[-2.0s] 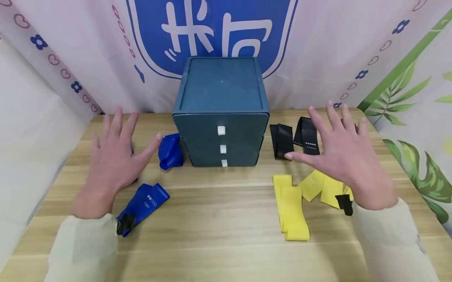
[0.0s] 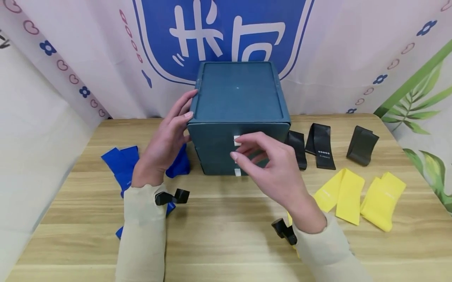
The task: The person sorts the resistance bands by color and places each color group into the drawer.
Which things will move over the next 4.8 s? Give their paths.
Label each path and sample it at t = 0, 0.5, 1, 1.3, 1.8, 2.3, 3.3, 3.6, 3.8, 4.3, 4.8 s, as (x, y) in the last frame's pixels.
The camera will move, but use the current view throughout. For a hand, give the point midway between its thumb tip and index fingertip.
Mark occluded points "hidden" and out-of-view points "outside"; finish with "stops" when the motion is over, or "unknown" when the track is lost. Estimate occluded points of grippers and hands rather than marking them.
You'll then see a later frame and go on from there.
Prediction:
teal top drawer with white handle: (236, 136) (237, 136) (240, 135) (240, 139) (242, 156) (242, 164) (243, 172) stops
yellow resistance band: (310, 233) (310, 233) (310, 233) (310, 233) (310, 233) (310, 233) (310, 233) (310, 233) (310, 233) (309, 229) (306, 224)
right hand: (228, 149) (231, 144) (232, 144) (231, 148) (235, 174) (235, 188) (255, 205) (302, 187) (293, 190) (290, 201) (284, 190)

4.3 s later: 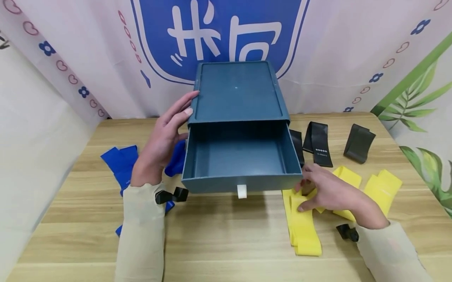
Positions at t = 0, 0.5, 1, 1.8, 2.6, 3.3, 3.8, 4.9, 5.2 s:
yellow resistance band: (302, 222) (299, 216) (300, 215) (339, 118) (204, 136) (199, 134) (200, 140) (234, 150) (241, 152)
right hand: (287, 199) (281, 187) (294, 190) (357, 96) (207, 108) (197, 110) (194, 117) (251, 133) (256, 134)

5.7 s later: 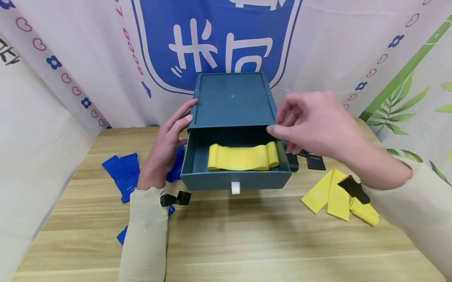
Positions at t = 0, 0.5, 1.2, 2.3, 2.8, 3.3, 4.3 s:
yellow resistance band: (330, 192) (330, 192) (330, 192) (328, 189) (331, 188) (337, 179) (348, 153)
right hand: (268, 130) (311, 157) (339, 174) (332, 176) (333, 175) (340, 169) (351, 147)

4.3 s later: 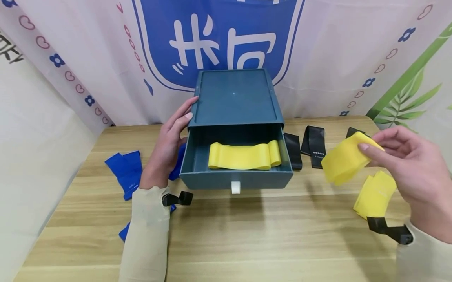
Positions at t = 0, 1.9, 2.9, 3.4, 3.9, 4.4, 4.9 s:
yellow resistance band: (347, 157) (213, 125) (224, 145) (228, 153) (234, 157) (240, 159) (241, 159)
right hand: (358, 146) (221, 105) unknown

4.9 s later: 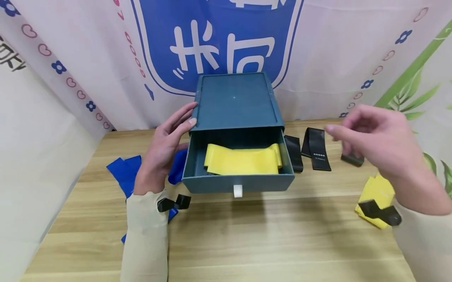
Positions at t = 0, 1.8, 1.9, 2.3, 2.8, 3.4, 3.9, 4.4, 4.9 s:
yellow resistance band: (376, 196) hidden hidden (372, 207) (371, 205) (372, 188) (370, 172) (357, 169) (352, 170)

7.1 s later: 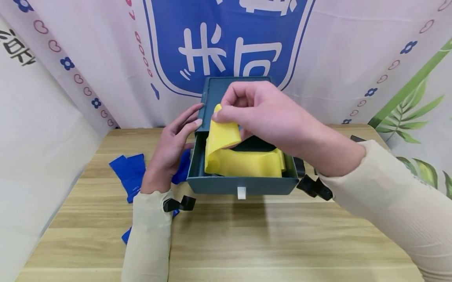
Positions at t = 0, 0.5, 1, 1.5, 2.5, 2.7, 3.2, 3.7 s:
yellow resistance band: (220, 138) (217, 136) (214, 131) (215, 138) (233, 158) (236, 160) stops
right hand: (215, 117) (211, 115) (206, 110) (207, 121) (248, 147) (251, 148) (257, 149) (270, 155)

